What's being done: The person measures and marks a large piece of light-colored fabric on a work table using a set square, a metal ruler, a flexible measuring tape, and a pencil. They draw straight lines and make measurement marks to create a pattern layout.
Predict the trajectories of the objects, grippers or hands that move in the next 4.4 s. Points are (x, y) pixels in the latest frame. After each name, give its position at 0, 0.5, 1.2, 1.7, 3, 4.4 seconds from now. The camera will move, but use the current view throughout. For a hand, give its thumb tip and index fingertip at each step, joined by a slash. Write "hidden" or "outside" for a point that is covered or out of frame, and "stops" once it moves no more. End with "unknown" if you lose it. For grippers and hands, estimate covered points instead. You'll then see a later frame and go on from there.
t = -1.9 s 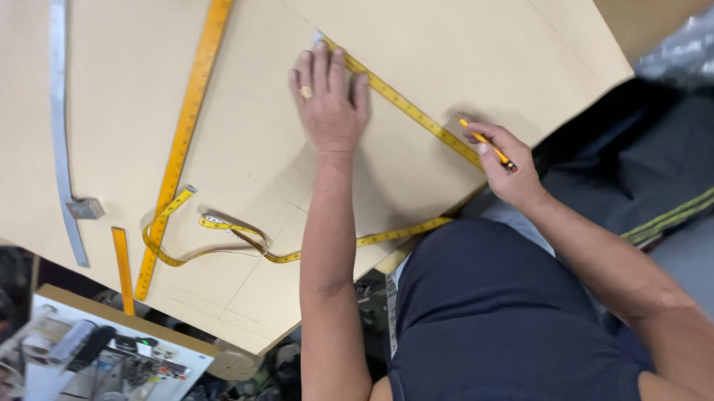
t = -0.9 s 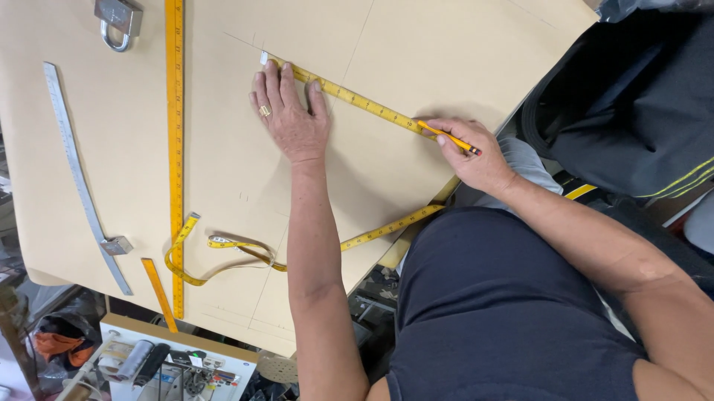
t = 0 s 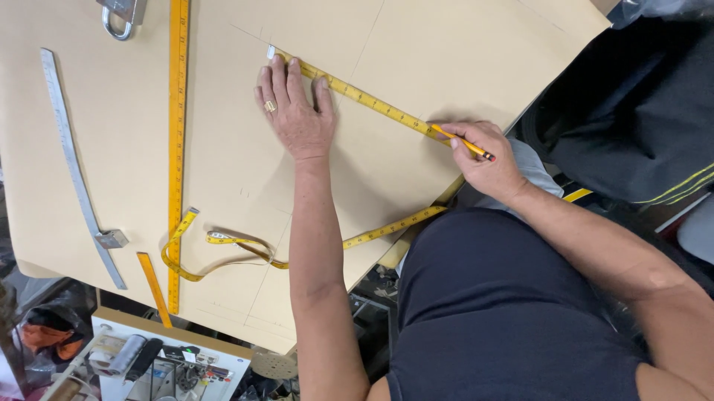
yellow and white measuring tape: (386, 109) (384, 118) (357, 110) (360, 110) (370, 118) (421, 126)
yellow pencil with red end: (462, 141) (466, 140) (429, 144) (425, 141) (343, 79) (511, 156)
left hand: (318, 77)/(293, 61) (312, 82)/(281, 64) (302, 79)/(267, 60) (306, 78)/(268, 58) (309, 77)/(273, 62) (366, 97)/(296, 63)
right hand: (452, 140)/(442, 128) (457, 140)/(448, 119) (419, 146)/(408, 128) (412, 141)/(402, 125) (336, 82)/(316, 65) (485, 166)/(500, 154)

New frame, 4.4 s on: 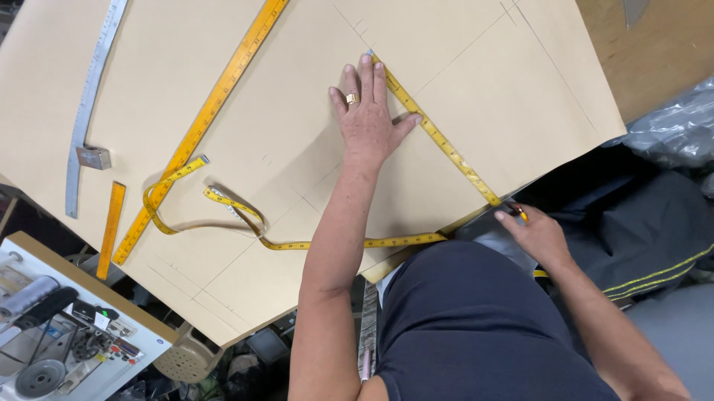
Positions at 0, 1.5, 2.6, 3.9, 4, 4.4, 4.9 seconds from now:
yellow and white measuring tape: (457, 160) (581, 81) (578, 76) stops
yellow pencil with red end: (520, 213) (657, 135) (606, 6) outside outside outside outside
left hand: (420, 118)/(377, 65) (532, 19)/outside (526, 33)/outside (529, 31)/outside stops
right hand: (498, 213)/(508, 209) (646, 136)/(641, 150) (599, 1)/outside outside outside outside outside

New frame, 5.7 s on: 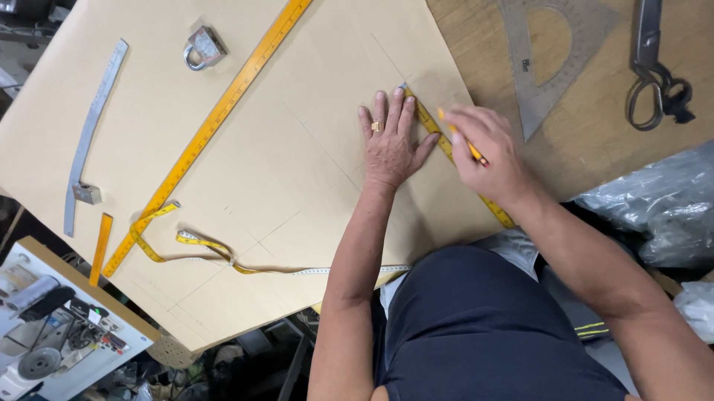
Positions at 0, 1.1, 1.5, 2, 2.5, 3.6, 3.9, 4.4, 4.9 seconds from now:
yellow and white measuring tape: (491, 205) (463, 174) (479, 185) (468, 186) (469, 189) (476, 182) (476, 184) (466, 184) (471, 185)
yellow pencil with red end: (463, 138) (492, 216) (532, 233) (521, 231) (514, 236) (524, 232) (529, 235) (517, 237) (523, 236)
left hand: (438, 136)/(412, 99) (444, 141)/(424, 103) (451, 143)/(425, 98) (445, 146)/(417, 101) (444, 152)/(416, 107) (435, 138)/(419, 100) (432, 138)/(418, 100) (425, 143)/(414, 105) (434, 143)/(413, 104)
right hand: (457, 134)/(446, 121) (493, 225)/(503, 212) (517, 238)/(530, 234) (504, 232)/(500, 223) (496, 237)/(492, 236) (509, 233)/(504, 240) (515, 237)/(508, 242) (507, 239)/(500, 233) (508, 235)/(504, 242)

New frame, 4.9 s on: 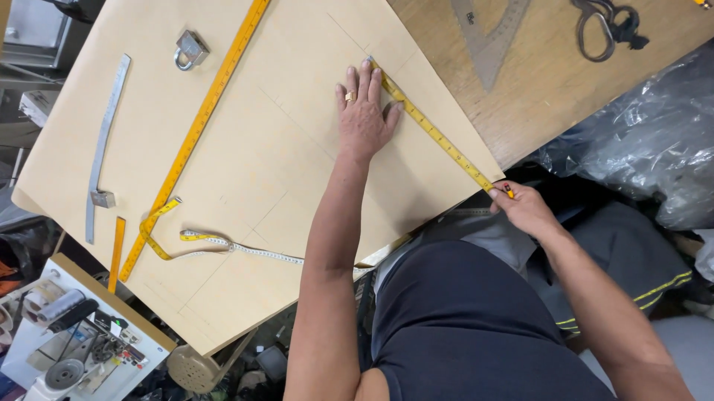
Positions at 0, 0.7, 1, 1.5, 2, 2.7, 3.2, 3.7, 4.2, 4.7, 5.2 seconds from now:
yellow and white measuring tape: (444, 143) (443, 139) (444, 142) (429, 127) (421, 121) stops
yellow pencil with red end: (507, 190) (507, 187) (540, 191) (477, 162) (460, 152) stops
left hand: (401, 103)/(376, 70) (414, 111)/(376, 69) stops
right hand: (492, 192)/(490, 200) (492, 188)/(489, 195) (528, 179)/(515, 176) (471, 154)/(461, 145) (454, 144)/(446, 134) (454, 151)/(450, 140) (454, 150)/(450, 139) stops

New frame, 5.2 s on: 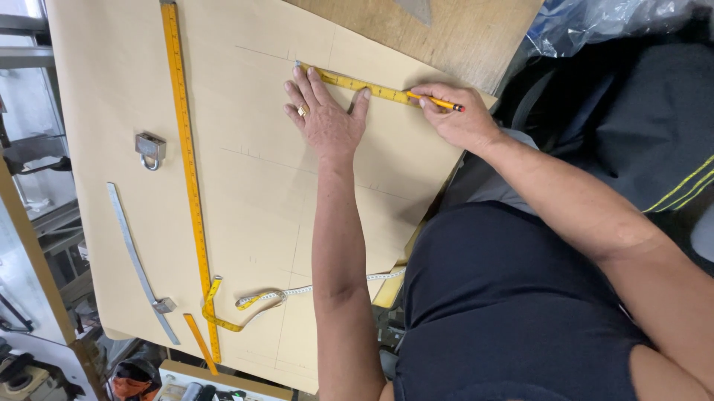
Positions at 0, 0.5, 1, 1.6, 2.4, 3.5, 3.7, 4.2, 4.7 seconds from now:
yellow and white measuring tape: (383, 92) (384, 93) (385, 93) (384, 93) (401, 97) (396, 174) (403, 188) (421, 108) (412, 115)
yellow pencil with red end: (434, 101) (433, 97) (446, 109) (442, 108) (479, 124) (469, 127) (418, 143) outside outside
left hand: (367, 89)/(308, 70) (368, 89)/(308, 72) (368, 90)/(308, 72) (367, 90)/(307, 73) (371, 96)/(310, 73) (333, 185)/(281, 165) (451, 198)/(422, 162) (401, 269)/(393, 259) (257, 177)/(254, 179)
right hand: (421, 102)/(410, 92) (421, 99)/(409, 92) (435, 108)/(424, 94) (431, 108)/(420, 96) (464, 125)/(456, 106) (473, 138)/(445, 122) (395, 136)/(390, 147) outside outside

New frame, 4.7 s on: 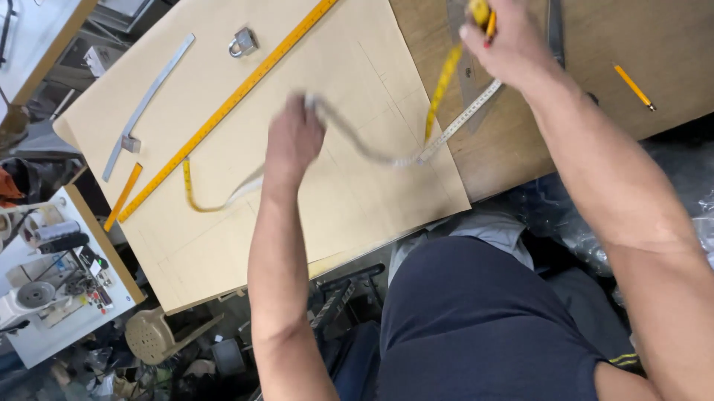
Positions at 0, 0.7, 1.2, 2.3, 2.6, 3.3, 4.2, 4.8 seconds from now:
yellow and white measuring tape: (418, 158) (441, 52) (439, 2) hidden hidden (259, 45) stops
yellow pencil with red end: (491, 27) (467, 154) (493, 116) (288, 190) (267, 189) (268, 185) (267, 186) (292, 191)
curved metal ruler: (141, 106) (141, 106) (141, 106) (141, 106) (141, 106) (153, 99) (139, 93) (101, 166)
left hand: (308, 114)/(304, 114) (337, 131)/(308, 117) (413, 95)/(409, 87) (221, 188)/(213, 176) (151, 142)/(143, 128) (145, 116)/(142, 108) (132, 97)/(136, 98) (84, 165)/(113, 156)
right hand: (468, 30)/(471, 30) (453, 163)/(451, 138) (478, 126)/(478, 102) (288, 195)/(276, 178) (262, 192)/(256, 175) (262, 188)/(257, 171) (261, 189)/(257, 171) (283, 194)/(282, 182)

